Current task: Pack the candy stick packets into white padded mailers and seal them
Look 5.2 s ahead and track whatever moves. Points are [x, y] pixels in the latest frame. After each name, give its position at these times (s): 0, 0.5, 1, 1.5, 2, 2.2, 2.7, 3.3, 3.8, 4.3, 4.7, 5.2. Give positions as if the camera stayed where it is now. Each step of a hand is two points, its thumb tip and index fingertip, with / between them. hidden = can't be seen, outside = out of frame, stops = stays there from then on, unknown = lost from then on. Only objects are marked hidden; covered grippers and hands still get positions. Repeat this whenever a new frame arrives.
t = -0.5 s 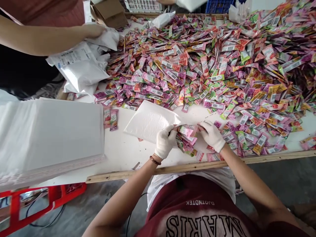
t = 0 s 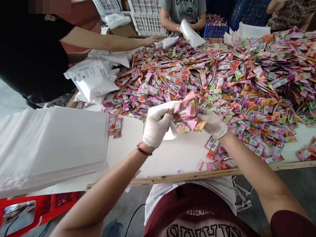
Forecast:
white padded mailer: [164, 118] [186, 104] [190, 129] [177, 127] [172, 125] [172, 126] [175, 127] [173, 126] [175, 125] [174, 122] [172, 123] [169, 125]
bunch of candy stick packets: [186, 115] [181, 99] [201, 124] hidden hidden hidden hidden hidden hidden hidden hidden hidden
thin adhesive backing strip: hidden hidden hidden hidden hidden hidden hidden hidden [203, 142] [214, 173] [204, 166] [188, 158]
left hand: [172, 113]/[170, 120] [168, 99]/[161, 106] [186, 118]/[182, 123] [195, 143]/[194, 142] [196, 136]/[196, 130] [196, 138]/[197, 132] [186, 147]/[186, 147] [192, 138]/[194, 130] [191, 141]/[196, 133] [188, 145]/[188, 140] [170, 149]/[171, 149] [170, 140]/[164, 139]
right hand: [192, 118]/[191, 116] [199, 92]/[195, 78] [208, 131]/[207, 114] [192, 146]/[192, 141] [201, 150]/[196, 149] [210, 147]/[208, 144] [184, 160]/[184, 155] [196, 148]/[193, 149] [210, 146]/[211, 150] [204, 152]/[197, 144] [198, 138]/[195, 138] [188, 130]/[190, 122]

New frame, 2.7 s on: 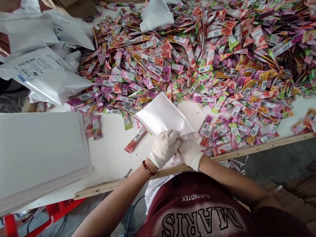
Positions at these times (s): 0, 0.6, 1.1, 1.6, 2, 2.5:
white padded mailer: [163, 118] [160, 118] [163, 115] [160, 113] [158, 115] [155, 117]
thin adhesive backing strip: hidden hidden [194, 134] [208, 164] [197, 158] [180, 152]
left hand: [176, 139]/[177, 139] [183, 128]/[185, 119] [183, 131]/[187, 122] [179, 136]/[179, 131] [160, 144]/[161, 143] [157, 135]/[151, 134]
right hand: [177, 152]/[177, 146] [188, 138]/[185, 139] [203, 136]/[204, 139] [197, 141]/[189, 134] [190, 127]/[186, 127] [178, 120]/[180, 110]

